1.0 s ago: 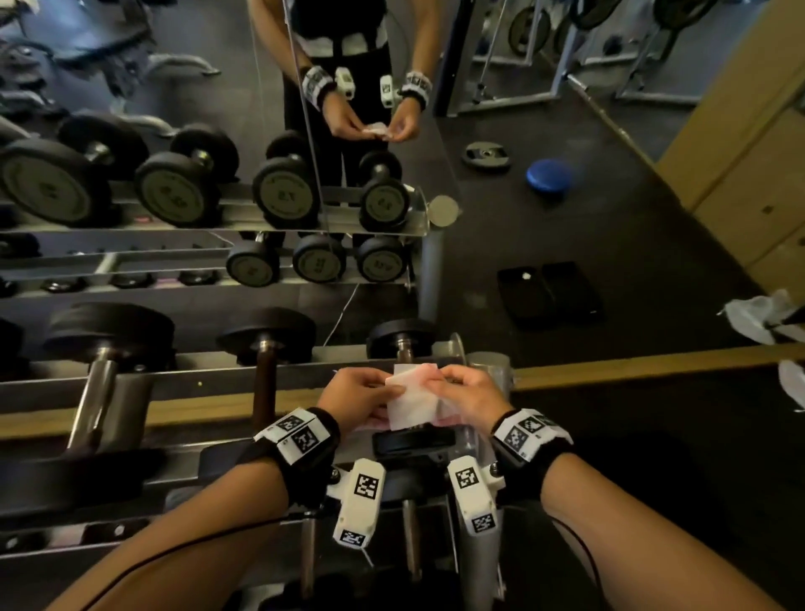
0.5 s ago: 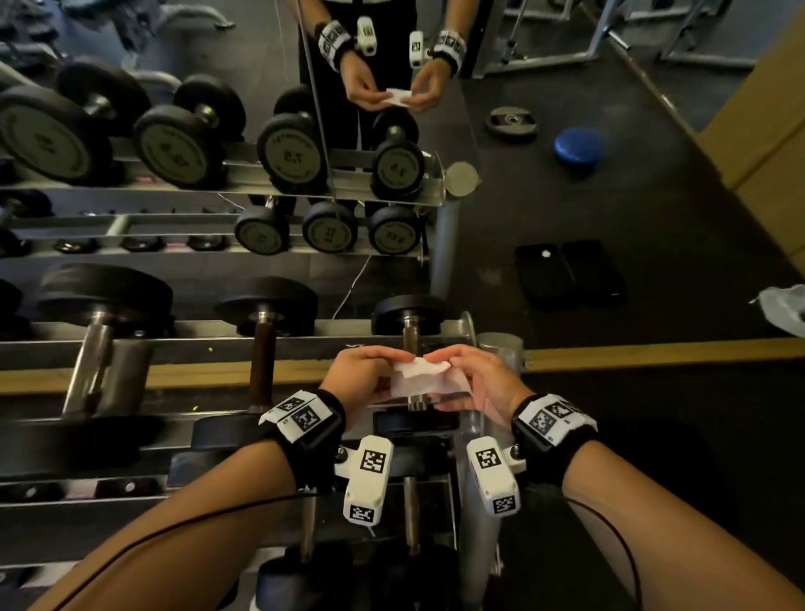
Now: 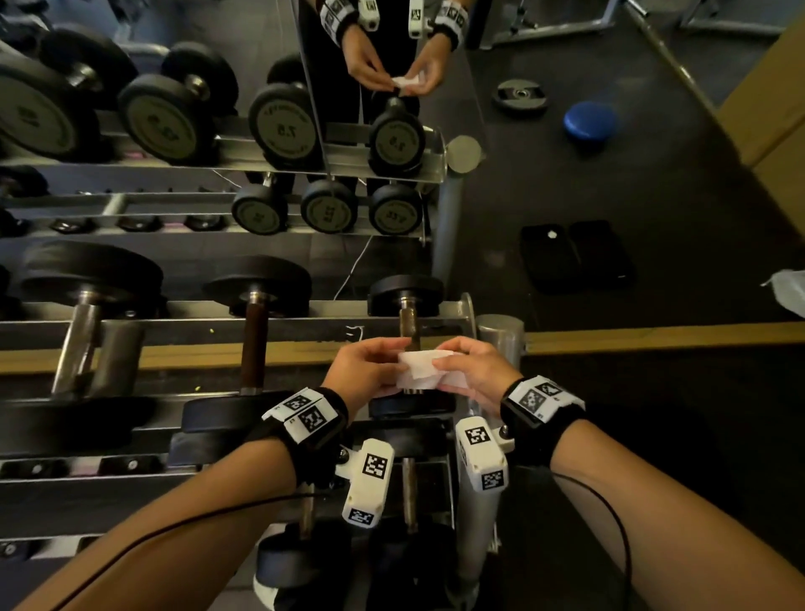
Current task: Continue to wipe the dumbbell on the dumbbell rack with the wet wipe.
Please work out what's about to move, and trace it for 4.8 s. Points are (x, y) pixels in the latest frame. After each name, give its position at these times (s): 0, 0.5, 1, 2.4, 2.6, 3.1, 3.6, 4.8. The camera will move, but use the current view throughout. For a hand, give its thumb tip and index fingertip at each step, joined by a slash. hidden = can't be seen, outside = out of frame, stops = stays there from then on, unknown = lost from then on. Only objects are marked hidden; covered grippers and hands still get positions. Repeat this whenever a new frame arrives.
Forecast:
white wet wipe: (425, 369) (439, 313) (420, 340) (435, 336) (431, 346) (444, 352) (430, 377) (432, 358)
left hand: (405, 372)/(410, 345) (402, 397)/(399, 390) (403, 397)/(399, 398) (400, 397)/(394, 401) (400, 396)/(394, 400) (401, 397)/(394, 402) (400, 399)/(392, 402) (405, 381)/(400, 371)
right hand: (432, 366)/(433, 355) (450, 310)/(440, 301) (424, 356)/(407, 336) (442, 338)/(430, 319) (433, 350)/(428, 328) (451, 352)/(453, 337) (434, 380)/(434, 365) (440, 370)/(448, 353)

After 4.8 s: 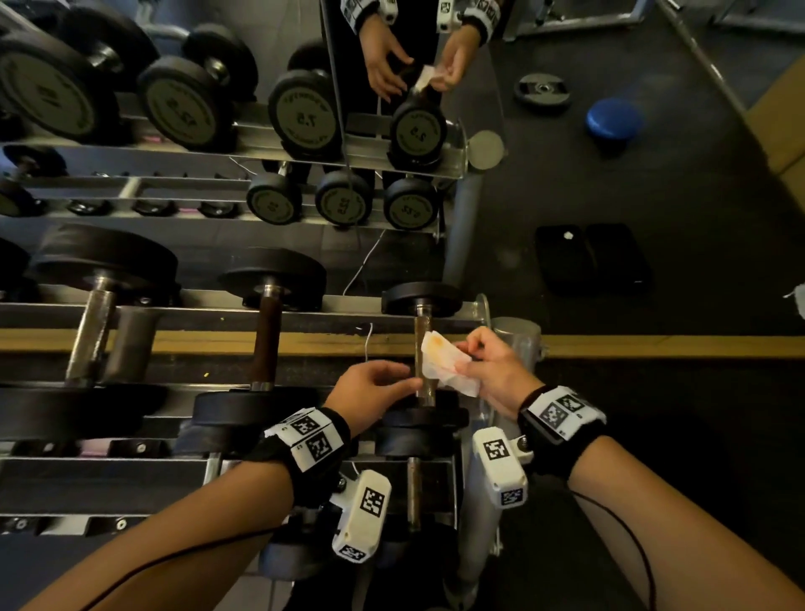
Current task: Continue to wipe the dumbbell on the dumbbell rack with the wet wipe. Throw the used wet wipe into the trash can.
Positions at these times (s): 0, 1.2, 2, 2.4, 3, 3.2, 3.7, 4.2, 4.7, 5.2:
white wet wipe: (447, 362) (403, 351) (406, 371) (403, 342) (397, 374) (402, 352) (403, 380) (413, 377) (391, 403) outside
left hand: (419, 384)/(413, 373) (402, 340)/(400, 316) (405, 360)/(419, 348) (407, 335)/(415, 334) (402, 365)/(412, 358) (407, 343)/(413, 332) (408, 378)/(418, 372) (418, 373)/(423, 371) (393, 414)/(402, 412) outside
right hand: (455, 373)/(464, 357) (441, 422)/(437, 392) (439, 422)/(442, 392) (440, 421)/(444, 391) (440, 420)/(443, 393) (439, 421)/(442, 395) (438, 421)/(439, 396) (439, 421)/(439, 396) (440, 425)/(417, 415) outside

